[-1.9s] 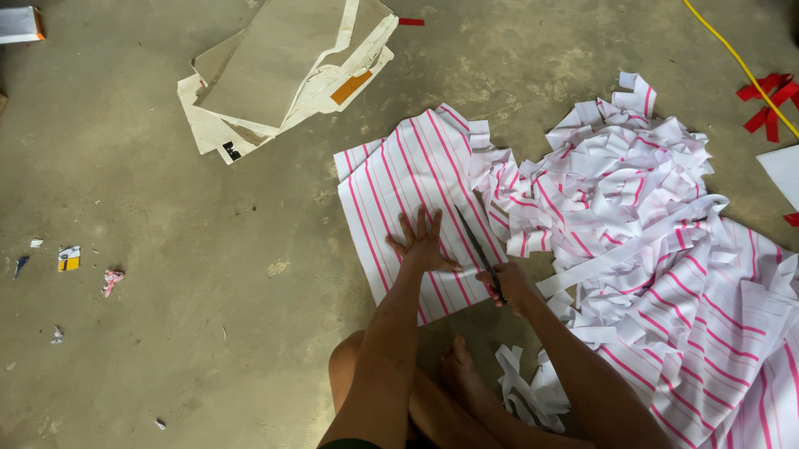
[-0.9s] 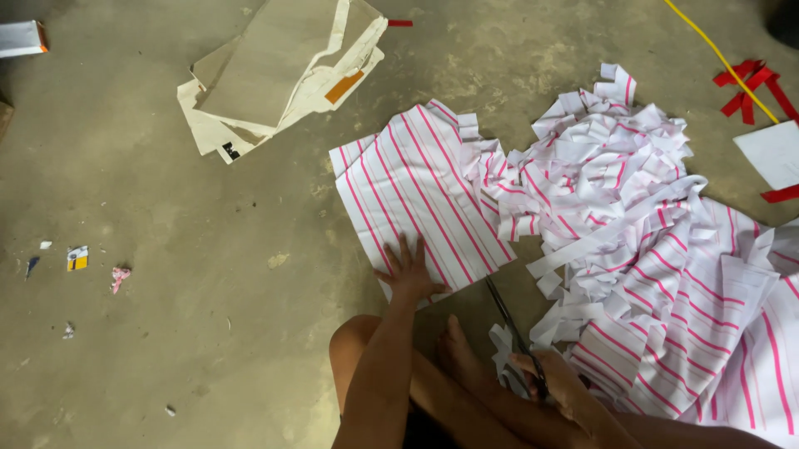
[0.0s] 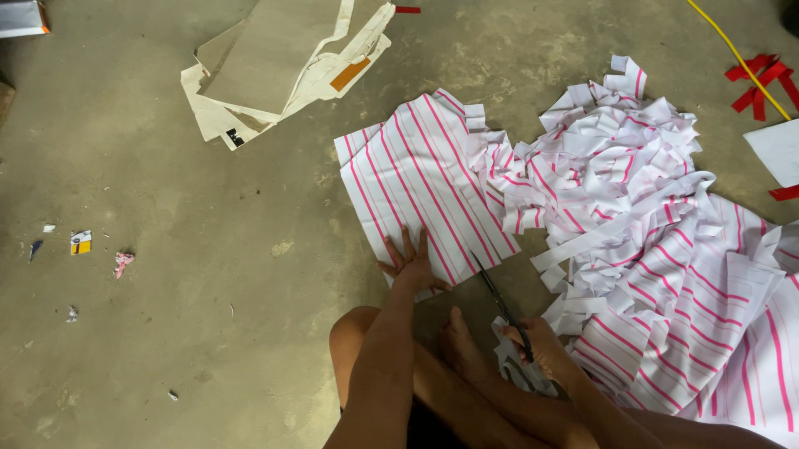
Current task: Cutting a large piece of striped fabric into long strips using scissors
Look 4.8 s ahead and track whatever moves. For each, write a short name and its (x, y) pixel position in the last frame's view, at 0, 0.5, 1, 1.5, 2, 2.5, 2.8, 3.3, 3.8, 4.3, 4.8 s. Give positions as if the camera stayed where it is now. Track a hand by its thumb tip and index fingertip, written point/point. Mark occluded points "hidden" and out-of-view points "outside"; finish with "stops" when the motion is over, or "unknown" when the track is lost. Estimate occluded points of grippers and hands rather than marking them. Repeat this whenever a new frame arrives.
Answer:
black scissors: (503, 309) (492, 290) (482, 270) (474, 253) (465, 236) (458, 223) (458, 224) (522, 259) stops
left hand: (454, 291)/(421, 228) (448, 293)/(421, 229) (448, 292)/(420, 228) (447, 292)/(421, 228) (450, 292)/(421, 228) (447, 291)/(422, 227) (447, 293)/(422, 227) (450, 292)/(420, 228) (475, 249)/(457, 223) (451, 230)/(451, 218) (463, 252)/(462, 249)
right hand: (499, 329)/(515, 342) (484, 309)/(502, 322) (472, 288)/(488, 300) (465, 268)/(478, 279) (456, 251)/(471, 263) (450, 238)/(465, 250) (450, 240)/(465, 250) (504, 279)/(515, 295) stops

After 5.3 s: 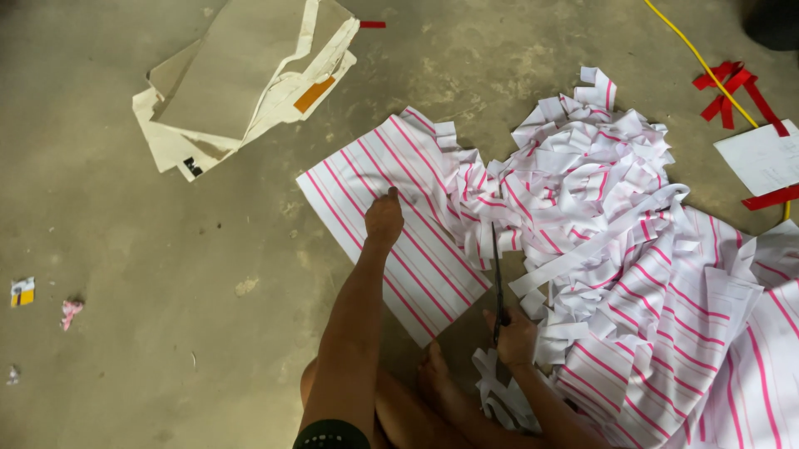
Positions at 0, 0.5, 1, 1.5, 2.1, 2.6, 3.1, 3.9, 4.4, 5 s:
black scissors: (498, 286) (496, 287) (499, 284) (537, 346) (525, 333) (514, 325) (513, 325) (505, 316) (487, 301) (470, 283)
left hand: (391, 211)/(393, 193) (394, 198)/(398, 185) (449, 296)/(421, 258) (444, 327)/(412, 268) stops
right hand: (486, 304)/(501, 329) (485, 315)/(496, 326) (491, 315)/(503, 323) (538, 372)/(557, 381) (521, 356)/(539, 365) (512, 350)/(532, 362) (513, 352)/(534, 361) (504, 340)/(524, 348) (485, 323)/(505, 330) (470, 304)/(484, 309)

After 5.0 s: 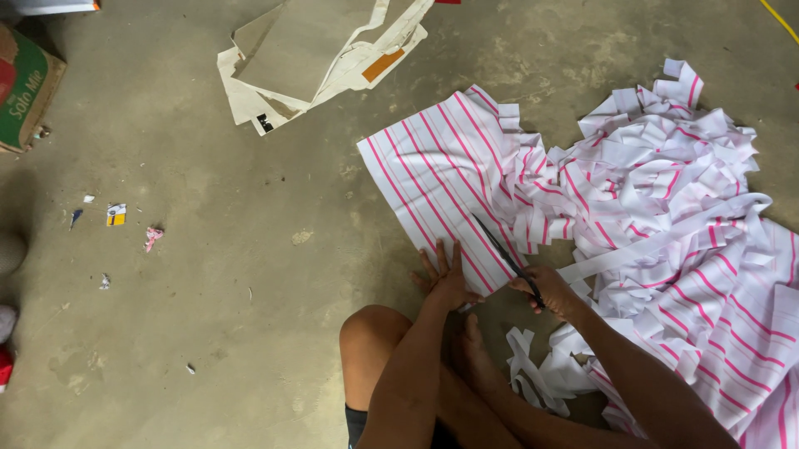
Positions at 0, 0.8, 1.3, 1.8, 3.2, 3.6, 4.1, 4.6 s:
black scissors: (511, 262) (492, 235) (485, 225) (504, 257) (523, 319) (514, 306) (496, 284) (487, 274)
left hand: (479, 303)/(456, 242) (481, 301)/(456, 240) (481, 302)/(456, 242) (481, 300)/(456, 240) (479, 300)/(451, 241) (480, 290)/(445, 233) (439, 271)/(413, 210) (436, 274)/(414, 209)
right hand: (507, 282)/(521, 290) (483, 250)/(500, 261) (479, 240)/(494, 249) (500, 278)/(516, 289) (518, 338)/(539, 352) (508, 329)/(529, 339) (490, 304)/(506, 315) (482, 293)/(496, 303)

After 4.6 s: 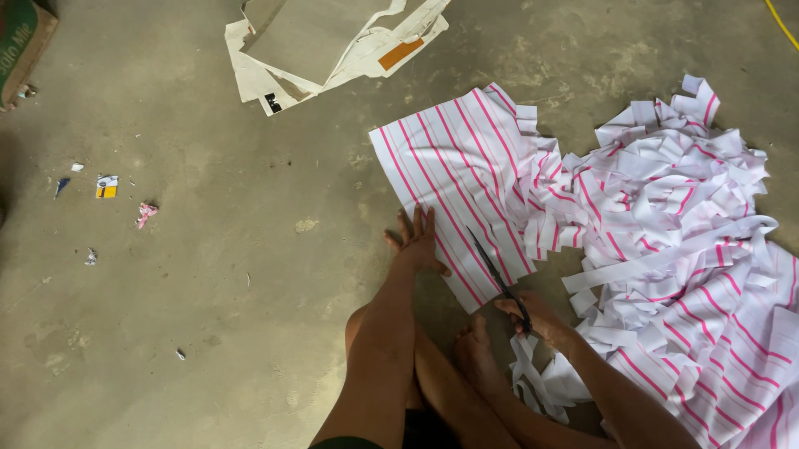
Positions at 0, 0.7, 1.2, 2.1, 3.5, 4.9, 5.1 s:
black scissors: (501, 282) (486, 259) (477, 244) (503, 286) (523, 335) (499, 300) (499, 299)
left hand: (449, 278)/(429, 210) (450, 278)/(430, 210) (449, 278)/(430, 210) (456, 269)/(431, 209) (481, 304)/(427, 250) stops
right hand: (496, 302)/(508, 312) (480, 276)/(493, 289) (471, 264)/(485, 276) (498, 305)/(518, 320) (517, 358)/(533, 371) (492, 319)/(512, 329) (491, 319)/(511, 329)

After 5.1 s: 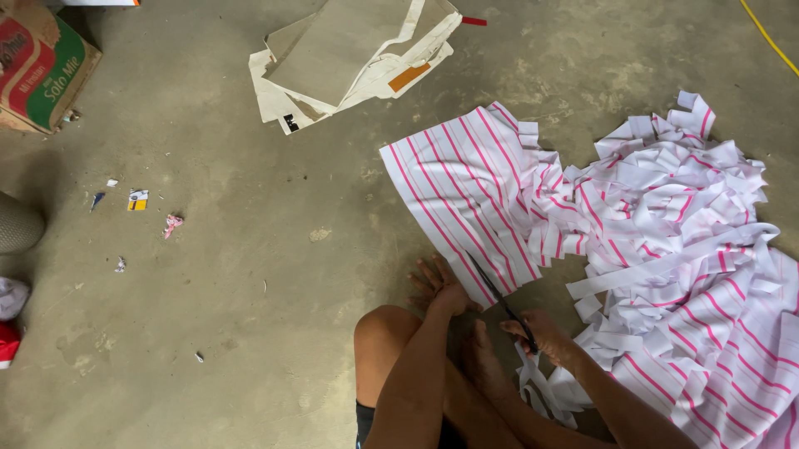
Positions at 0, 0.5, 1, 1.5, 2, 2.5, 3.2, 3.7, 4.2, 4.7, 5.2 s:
black scissors: (504, 303) (493, 286) (481, 265) (471, 251) (514, 283) (595, 293) (589, 302) stops
white fabric piece with pink stripes: (468, 202) (467, 202) (467, 203) (468, 202) (467, 201) (468, 203) (468, 203) (468, 205) (442, 227) stops
left hand: (486, 306)/(434, 256) (485, 301)/(432, 257) (484, 307)/(433, 259) (482, 311)/(433, 259) (483, 307)/(434, 257) (489, 308)/(431, 257) (488, 306)/(436, 255) (501, 223)/(501, 223) (418, 294)/(413, 296) (486, 229)/(486, 199) (450, 266)/(453, 261)
right hand: (498, 324)/(518, 335) (490, 305)/(501, 313) (476, 285)/(492, 294) (466, 268)/(481, 278) (499, 298)/(518, 310) (580, 320)/(592, 328) (512, 321)/(518, 326) stops

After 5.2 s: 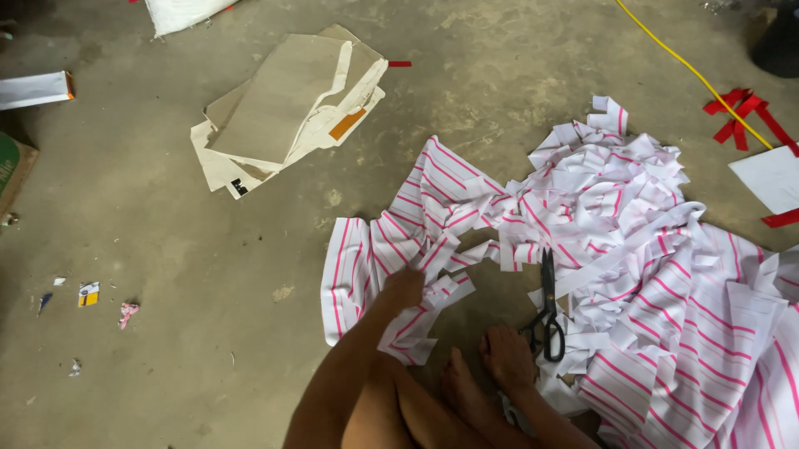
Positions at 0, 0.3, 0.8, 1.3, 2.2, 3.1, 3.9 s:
white fabric piece with pink stripes: (402, 259) (402, 257) (402, 272) (402, 270) (408, 279) (411, 300) (410, 266)
left hand: (414, 295)/(417, 289) (436, 264)/(436, 253) (414, 281)/(413, 275) (438, 303)/(449, 317) (393, 279)/(392, 283) (388, 253)/(392, 255) (428, 263)/(419, 228)
right hand: (483, 339)/(490, 342) (484, 340)/(489, 344) (484, 336)/(490, 340) (482, 340)/(488, 343) (492, 293)/(491, 290) (499, 311)/(508, 313) (475, 257)/(472, 242)

